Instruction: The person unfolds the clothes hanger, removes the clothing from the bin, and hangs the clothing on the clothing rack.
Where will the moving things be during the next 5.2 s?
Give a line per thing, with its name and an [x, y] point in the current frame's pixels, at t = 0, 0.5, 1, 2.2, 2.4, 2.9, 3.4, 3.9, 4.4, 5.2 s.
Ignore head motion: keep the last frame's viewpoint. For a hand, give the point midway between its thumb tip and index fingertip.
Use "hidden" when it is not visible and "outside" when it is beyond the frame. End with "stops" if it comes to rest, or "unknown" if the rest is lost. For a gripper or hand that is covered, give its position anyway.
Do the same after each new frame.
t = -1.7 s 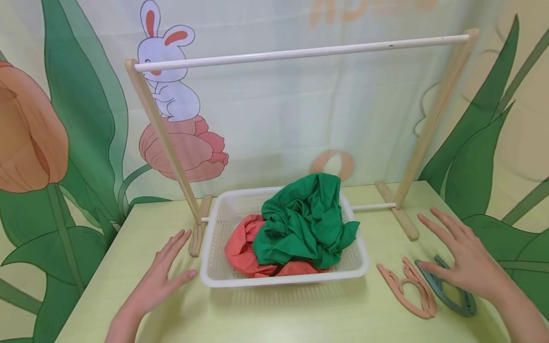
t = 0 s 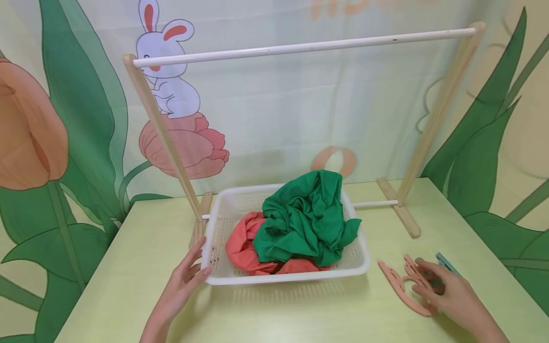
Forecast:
pink folding clothes hanger: [413, 293] [414, 293] [409, 290] [408, 265] [404, 249] [391, 217] [361, 213] [338, 209] [323, 206] [313, 210]
left hand: [214, 246] [214, 246] [214, 246] [213, 246] [213, 247] [213, 246] [213, 246] [213, 247] [214, 247] [243, 209]
right hand: [401, 265] [402, 263] [396, 259] [400, 233] [401, 219] [395, 194] [369, 189] [351, 186] [338, 182] [328, 185]

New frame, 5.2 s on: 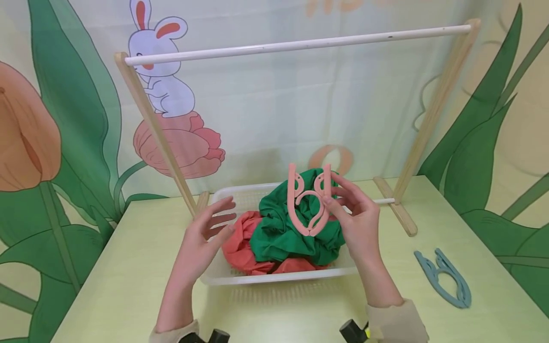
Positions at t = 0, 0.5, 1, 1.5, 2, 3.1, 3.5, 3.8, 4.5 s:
pink folding clothes hanger: [309, 210] [299, 215] [297, 215] [295, 214] [293, 218] [286, 220] [286, 216] [288, 210] [294, 197]
left hand: [238, 209] [280, 197] [281, 198] [276, 198] [268, 196] [261, 196] [246, 189] [241, 190] [239, 198]
right hand: [324, 184] [314, 188] [311, 189] [315, 187] [322, 186] [326, 203] [333, 207] [336, 206] [341, 200]

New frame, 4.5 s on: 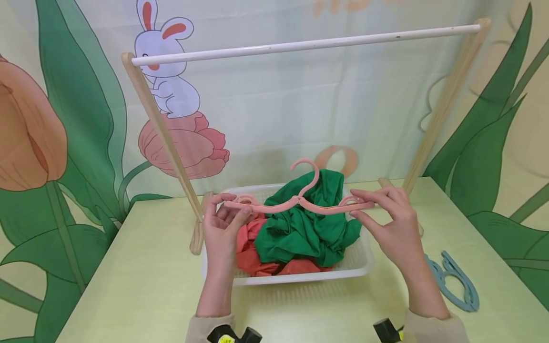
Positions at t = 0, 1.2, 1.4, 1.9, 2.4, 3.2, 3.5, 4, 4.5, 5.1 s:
pink folding clothes hanger: [299, 198] [287, 201] [285, 202] [292, 208] [289, 205] [289, 212] [281, 207] [275, 201] [271, 194] [273, 196]
left hand: [244, 199] [276, 218] [274, 219] [276, 222] [274, 221] [272, 226] [264, 223] [260, 218] stops
right hand: [347, 202] [334, 207] [331, 209] [325, 217] [332, 206] [337, 190] [358, 185] [378, 197] [381, 212] [377, 214]

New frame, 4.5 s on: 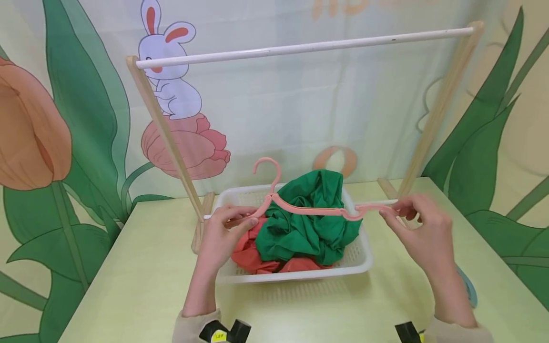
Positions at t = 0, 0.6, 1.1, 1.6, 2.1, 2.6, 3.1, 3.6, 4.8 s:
pink folding clothes hanger: [271, 193] [273, 196] [281, 197] [287, 200] [289, 204] [290, 206] [290, 206] [290, 203] [284, 200]
left hand: [259, 212] [260, 213] [267, 214] [270, 216] [259, 218] [263, 222] [261, 221] [256, 216] [261, 216]
right hand: [379, 210] [375, 212] [351, 207] [345, 215] [348, 217] [351, 218] [351, 218] [351, 222] [348, 214]

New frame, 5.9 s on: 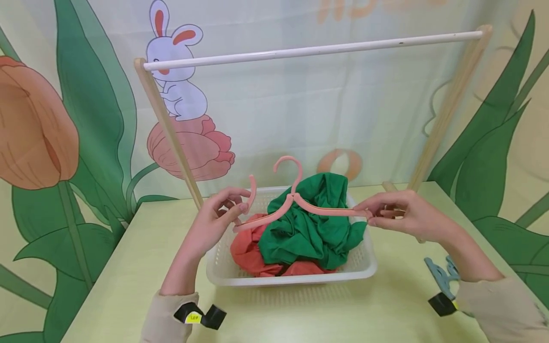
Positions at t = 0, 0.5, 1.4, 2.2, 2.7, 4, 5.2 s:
pink folding clothes hanger: [293, 194] [295, 199] [301, 185] [306, 179] [298, 187] [305, 166] [310, 157]
left hand: [251, 198] [245, 193] [232, 183] [223, 181] [237, 205] [231, 186] [237, 182]
right hand: [357, 214] [360, 216] [367, 207] [368, 204] [362, 205] [362, 195] [354, 187]

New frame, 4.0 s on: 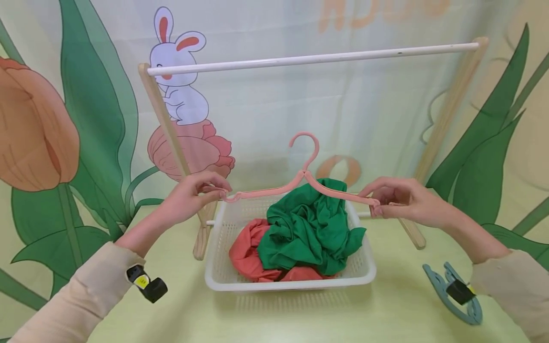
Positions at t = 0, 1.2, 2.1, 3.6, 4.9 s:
pink folding clothes hanger: [305, 171] [310, 163] [314, 164] [337, 161] [346, 156]
left hand: [231, 191] [237, 187] [241, 184] [258, 196] [280, 220]
right hand: [361, 201] [354, 193] [354, 195] [373, 190] [379, 189]

